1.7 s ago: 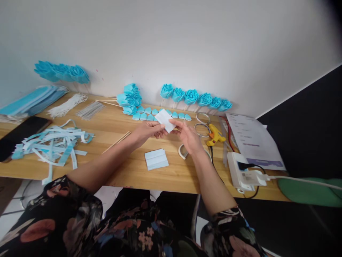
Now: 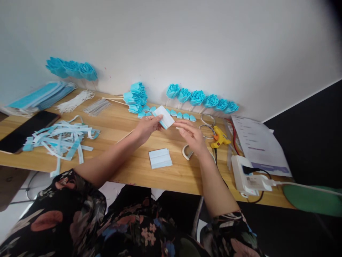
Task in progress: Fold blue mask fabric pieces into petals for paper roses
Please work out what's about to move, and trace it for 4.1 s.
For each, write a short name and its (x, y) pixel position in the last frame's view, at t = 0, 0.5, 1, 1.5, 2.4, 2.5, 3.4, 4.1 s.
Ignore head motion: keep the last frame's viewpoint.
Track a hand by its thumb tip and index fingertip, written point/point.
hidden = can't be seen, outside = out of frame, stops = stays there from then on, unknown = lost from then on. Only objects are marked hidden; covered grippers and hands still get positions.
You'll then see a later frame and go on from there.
left hand: (165, 115)/(165, 122) (165, 116)/(166, 121) (167, 119)/(167, 125) (166, 127)/(168, 125) (171, 126)/(172, 131) (171, 125)/(172, 132) (169, 125)/(171, 125) (168, 121)/(167, 127)
right hand: (179, 130)/(172, 125) (168, 141)/(163, 132) (166, 141)/(161, 134) (168, 139)/(164, 132) (170, 137)/(164, 128) (170, 136)/(165, 127) (182, 126)/(173, 123) (177, 129)/(170, 124)

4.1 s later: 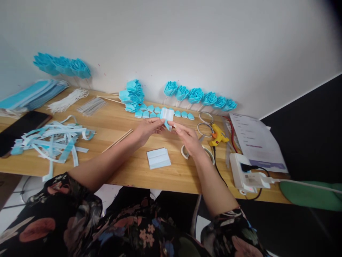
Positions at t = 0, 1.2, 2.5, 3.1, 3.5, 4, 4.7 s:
blue and white mask fabric piece: (167, 118) (170, 130) (167, 128) (166, 129) (165, 129) (167, 130) (170, 131)
left hand: (166, 120)/(165, 127) (169, 127)/(165, 133) (166, 123)/(164, 128) (168, 123)/(163, 130) (169, 123)/(165, 129) (168, 125)/(165, 129) (168, 124)/(169, 126)
right hand: (175, 129)/(168, 123) (181, 126)/(173, 121) (183, 123)/(173, 123) (180, 124)/(170, 127) (179, 124)/(170, 129) (177, 126)/(168, 129) (183, 122)/(172, 128)

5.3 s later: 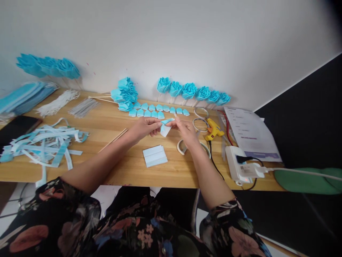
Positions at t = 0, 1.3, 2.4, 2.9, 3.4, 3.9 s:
blue and white mask fabric piece: (166, 127) (165, 128) (163, 125) (163, 126) (164, 127) (159, 118)
left hand: (165, 125)/(161, 129) (161, 123)/(160, 129) (163, 122)/(158, 128) (164, 124)/(159, 129) (162, 124)/(159, 129) (159, 116)/(155, 124)
right hand: (175, 118)/(166, 124) (171, 121)/(164, 127) (179, 116)/(169, 120) (175, 119)/(165, 123) (171, 122)/(163, 125) (172, 127)/(166, 121)

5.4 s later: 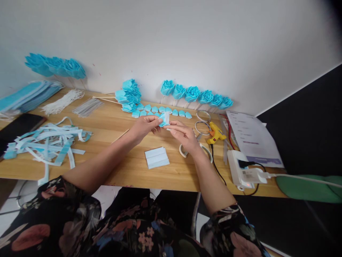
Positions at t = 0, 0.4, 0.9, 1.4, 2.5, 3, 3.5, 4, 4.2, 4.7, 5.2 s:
blue and white mask fabric piece: (165, 119) (165, 120) (164, 123) (163, 125) (164, 126) (166, 132) (164, 132) (164, 129) (165, 131) (165, 134) (165, 131)
left hand: (165, 121)/(162, 126) (166, 123)/(161, 129) (166, 127)/(161, 130) (164, 127)/(160, 131) (166, 126)/(161, 130) (169, 131)/(164, 133) (169, 130)/(164, 132) (167, 128)/(163, 132) (168, 131)/(163, 134) (170, 132)/(165, 134) (168, 129)/(164, 131)
right hand: (171, 130)/(163, 128) (170, 131)/(162, 130) (168, 133)/(161, 131) (178, 124)/(170, 123) (182, 123)/(170, 121) (173, 131)/(163, 126) (171, 136)/(162, 125) (180, 131)/(170, 120) (176, 130)/(163, 127) (172, 137)/(162, 126) (175, 140)/(174, 113)

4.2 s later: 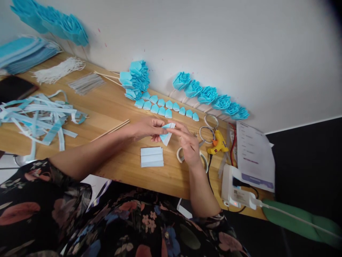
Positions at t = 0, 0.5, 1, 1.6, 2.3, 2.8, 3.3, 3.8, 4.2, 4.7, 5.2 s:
blue and white mask fabric piece: (167, 133) (166, 138) (167, 135) (165, 128) (165, 123) (166, 122) (165, 122) (166, 123) (165, 124) (166, 124) (167, 127)
left hand: (171, 134)/(164, 135) (173, 137)/(166, 136) (171, 133)/(166, 133) (170, 126)/(164, 127) (169, 121)/(163, 124) (170, 123)/(163, 127) (169, 124)/(162, 127) (171, 124)/(162, 128) (168, 125)/(160, 129) (170, 125)/(162, 128) (170, 128)/(162, 132)
right hand: (180, 138)/(165, 129) (173, 143)/(165, 129) (176, 149)/(183, 119) (184, 142)/(183, 118) (168, 139)/(161, 133) (171, 136)/(164, 129) (170, 137)/(164, 131) (171, 136)/(165, 129) (169, 137)/(163, 130) (177, 128)/(171, 122) (169, 131)/(170, 129)

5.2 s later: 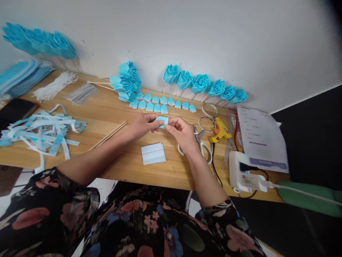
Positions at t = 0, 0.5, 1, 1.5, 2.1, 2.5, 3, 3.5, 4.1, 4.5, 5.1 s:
blue and white mask fabric piece: (162, 122) (163, 123) (163, 124) (164, 128) (164, 127) (165, 126) (164, 125) (164, 127) (162, 129) stops
right hand: (165, 126)/(166, 124) (165, 126)/(167, 123) (165, 125)/(167, 125) (166, 124)/(168, 126) (167, 123)/(169, 126) (168, 121)/(169, 125) (176, 117)/(172, 115) (177, 120)/(166, 119) (174, 124)/(163, 122) (172, 127)/(163, 126) (174, 131)/(166, 113)

